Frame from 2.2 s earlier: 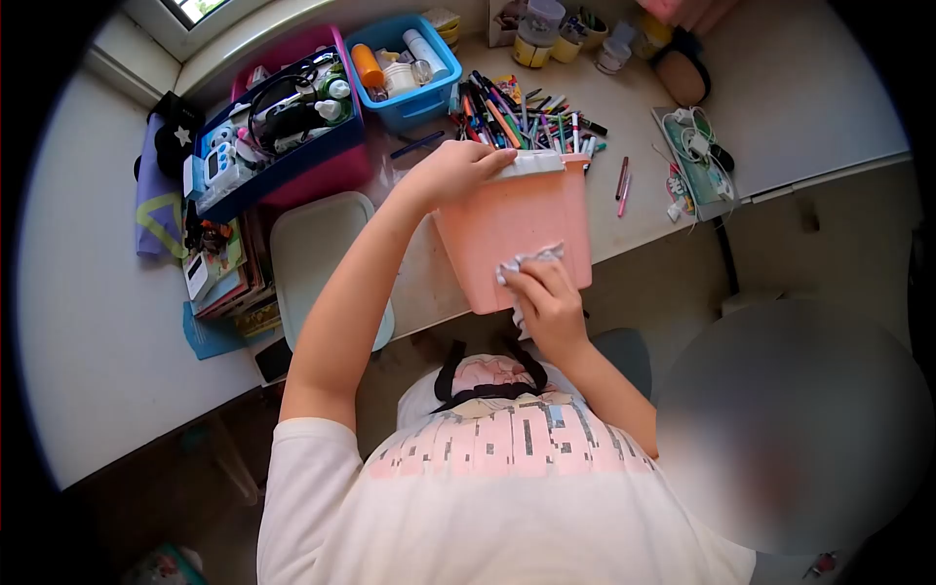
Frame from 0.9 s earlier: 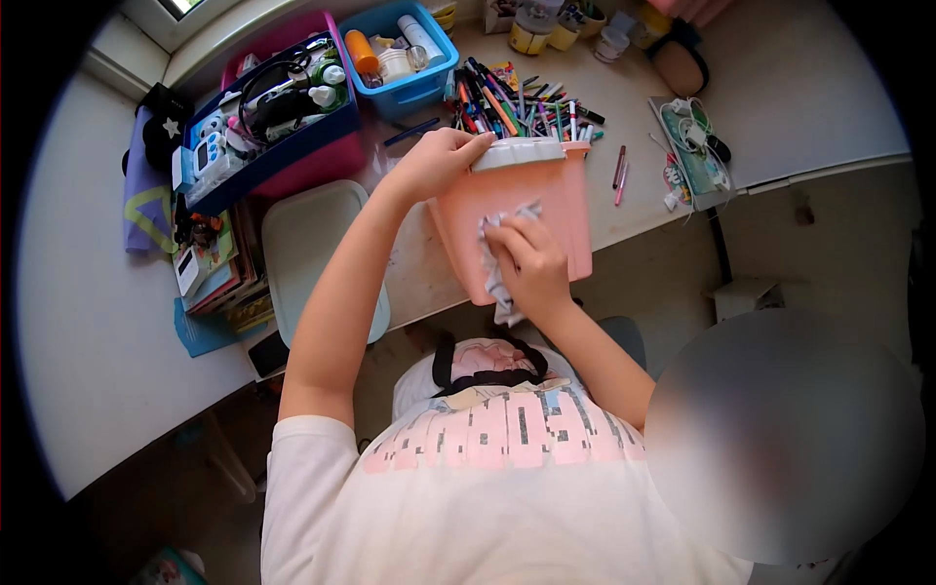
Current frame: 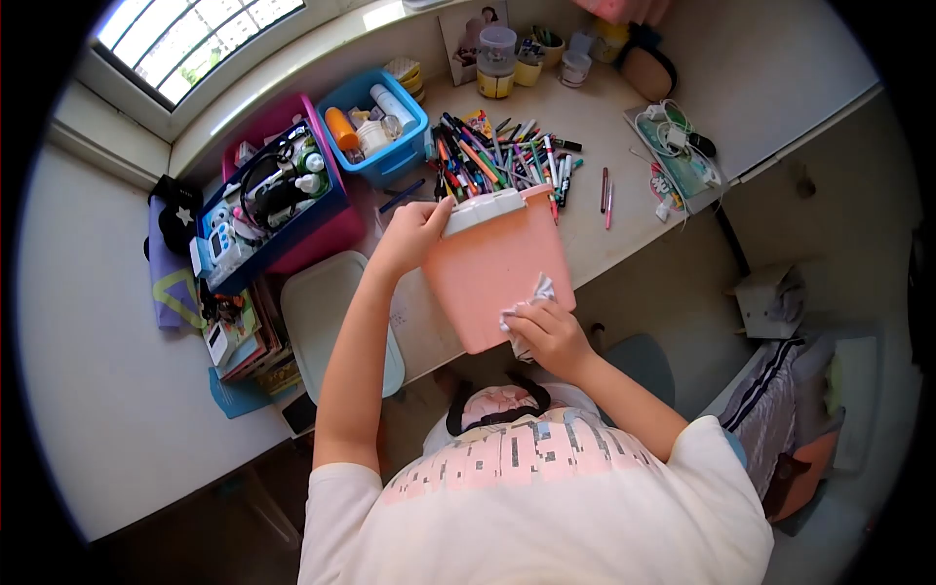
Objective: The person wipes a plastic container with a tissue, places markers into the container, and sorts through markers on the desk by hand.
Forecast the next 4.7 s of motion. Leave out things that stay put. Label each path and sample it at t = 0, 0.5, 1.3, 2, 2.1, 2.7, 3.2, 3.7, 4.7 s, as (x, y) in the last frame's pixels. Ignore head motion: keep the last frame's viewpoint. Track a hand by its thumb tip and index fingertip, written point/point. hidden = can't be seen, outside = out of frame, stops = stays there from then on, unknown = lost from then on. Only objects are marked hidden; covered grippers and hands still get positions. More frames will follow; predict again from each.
pink plastic container: (494, 268) (503, 268) (518, 295) (478, 223) (478, 220) (476, 266) (471, 273) (491, 296) (462, 302)
crumpled white tissue: (526, 304) (598, 280) (570, 234) (606, 193) (609, 190) (587, 226) (569, 254) (576, 275) (542, 260)
left hand: (453, 200)/(437, 229) (563, 335)/(540, 342) (461, 328)/(410, 311) (431, 342)/(399, 322) (453, 350)/(409, 302) (464, 348)/(432, 332) (486, 351)/(402, 324) (500, 364)/(422, 335) unknown
right hand: (522, 328)/(513, 321) (590, 273)/(581, 271) (562, 249)/(559, 239) (600, 222)/(595, 208) (606, 231)/(604, 227) (572, 292)/(563, 284) (551, 263)/(545, 233) (566, 288)/(550, 255) (531, 260)/(535, 258)

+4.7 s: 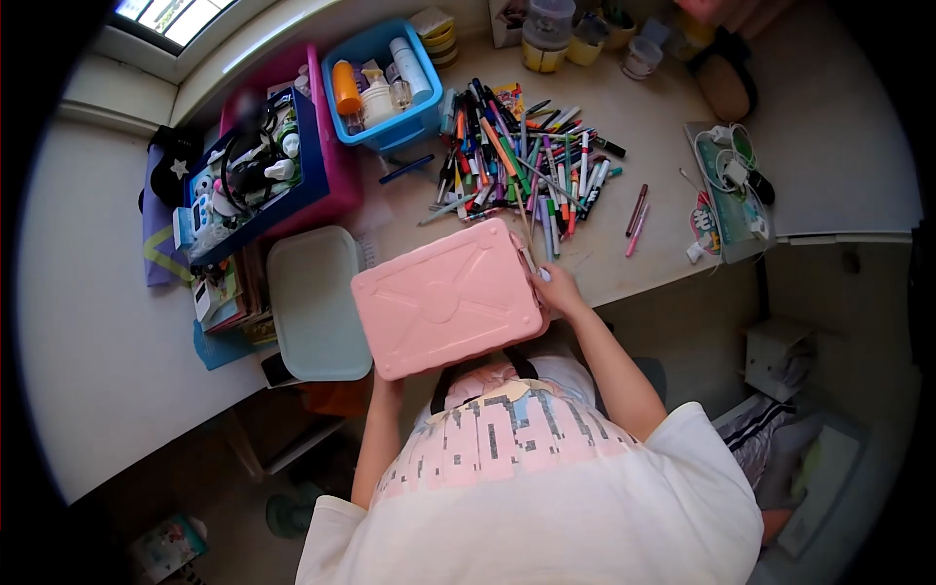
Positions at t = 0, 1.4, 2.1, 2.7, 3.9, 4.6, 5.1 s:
pink plastic container: (448, 300) (470, 290) (479, 284) (471, 290) (462, 301) (462, 298) (454, 300)
crumpled white tissue: (544, 273) (609, 279) (568, 272) (535, 256) (493, 220) (387, 257) (385, 266)
right hand: (531, 273)/(539, 268) (618, 244)/(612, 240) (565, 288)/(570, 270) (547, 279)/(538, 268) (499, 243)/(486, 231) (411, 272)/(396, 267) (414, 280)/(395, 281)

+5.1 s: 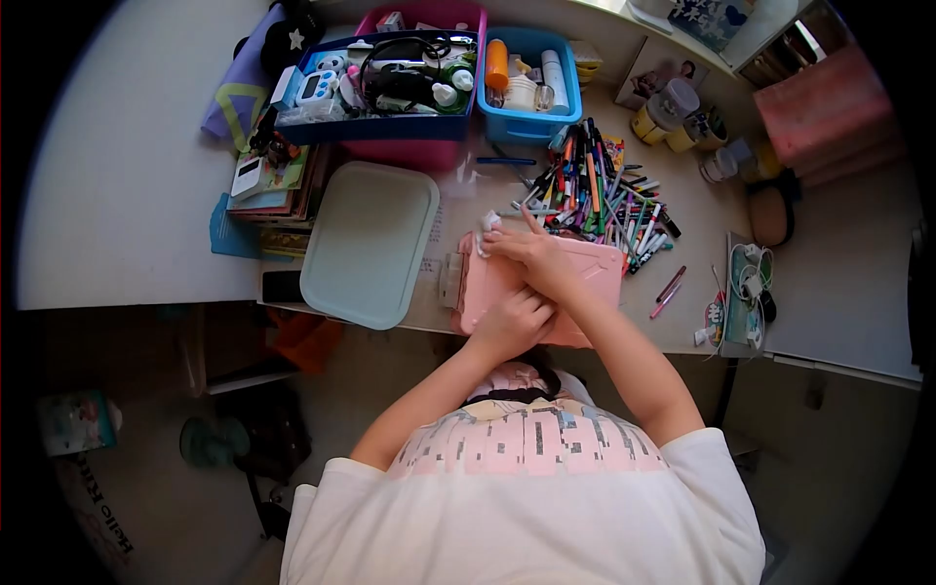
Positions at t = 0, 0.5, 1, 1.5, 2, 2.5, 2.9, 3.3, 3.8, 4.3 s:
crumpled white tissue: (487, 230) (478, 221) (478, 273) (474, 252) (487, 313) (531, 326) (554, 318) (607, 324) (615, 328) (615, 302)
left hand: (552, 318)/(554, 306) (545, 324)/(551, 310) (494, 334)/(463, 293) (489, 329)/(467, 299) (483, 326)/(465, 295) (489, 326)/(468, 297) stops
right hand: (508, 254)/(490, 248) (491, 256)/(471, 248) (501, 299)/(473, 285) (482, 301)/(466, 276) (503, 355)/(485, 338) (542, 363)/(536, 356) (561, 349)/(550, 330) (610, 345)/(600, 331) (613, 353)/(611, 337) (615, 316)/(615, 301)

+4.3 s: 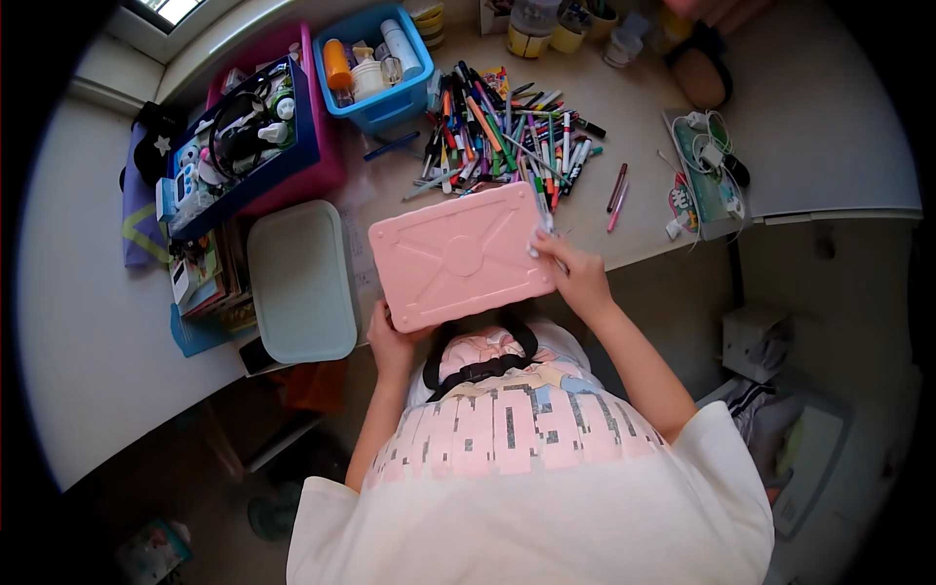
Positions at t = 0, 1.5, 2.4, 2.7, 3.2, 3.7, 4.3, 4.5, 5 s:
crumpled white tissue: (538, 241) (413, 204) (474, 230) (417, 238) (440, 251) (409, 244) (428, 286) (415, 293) (465, 268)
left hand: (431, 316)/(398, 302) (434, 325)/(384, 272) stops
right hand: (545, 255)/(538, 240) (426, 227)/(410, 216) (482, 236)/(474, 220) (432, 245)/(417, 239) (451, 258)/(441, 251) (424, 254)/(417, 248) (448, 301)/(437, 289) (438, 313)/(423, 302) (488, 282)/(475, 271)

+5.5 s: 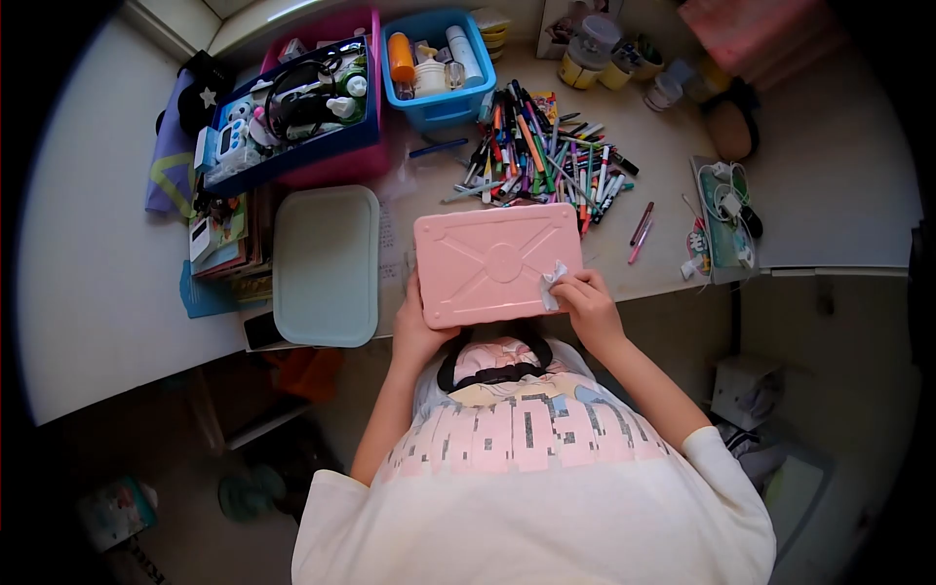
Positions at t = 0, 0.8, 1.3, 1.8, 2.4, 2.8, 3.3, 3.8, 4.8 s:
crumpled white tissue: (553, 284) (530, 247) (545, 234) (514, 261) (457, 230) (451, 232) (502, 222) (542, 222) (442, 269)
right hand: (559, 300)/(556, 289) (539, 258)/(534, 248) (551, 250)/(545, 239) (531, 276)/(522, 267) (480, 246)/(467, 235) (471, 250)/(458, 237) (516, 237)/(511, 228) (551, 241)/(544, 230) (463, 283)/(453, 272)

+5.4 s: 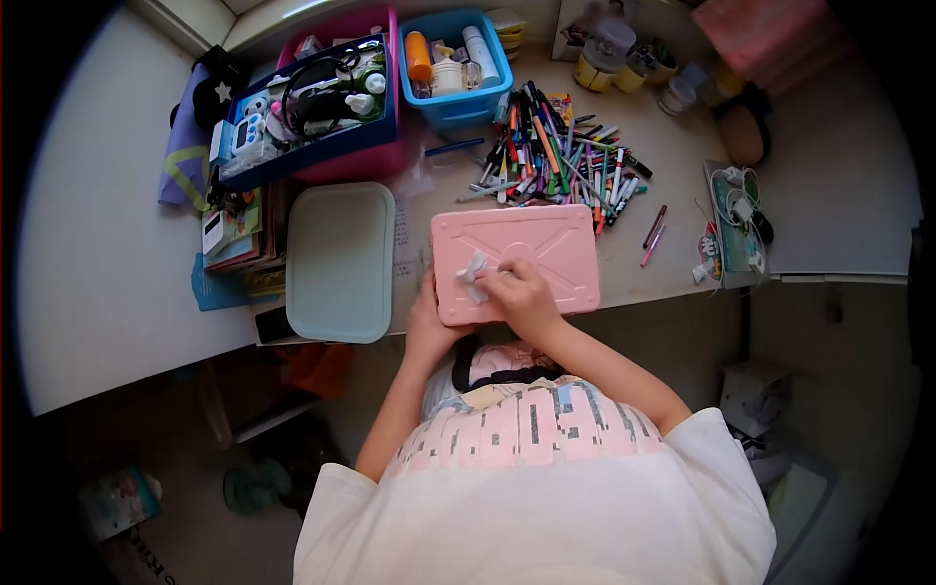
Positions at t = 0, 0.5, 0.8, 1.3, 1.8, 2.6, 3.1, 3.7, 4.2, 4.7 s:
crumpled white tissue: (472, 276) (457, 268) (476, 256) (542, 249) (576, 270) (554, 285) (502, 287) (456, 306) (599, 285) (613, 330)
left hand: (479, 319)/(441, 266) (478, 318)/(440, 267) (478, 320)/(441, 267) (478, 320)/(444, 263) (476, 320)/(442, 261) (474, 320)/(441, 263) (472, 321)/(438, 264) (475, 320)/(439, 263) (459, 270)/(424, 252) (443, 341)/(440, 303)
right hand: (494, 293)/(485, 281) (477, 287)/(467, 274) (493, 275)/(486, 264) (555, 268)/(549, 256) (580, 286)/(575, 275) (563, 305)/(557, 295) (516, 310)/(507, 296) (485, 322)/(471, 314) (607, 263)/(603, 254) (628, 285)/(604, 271)

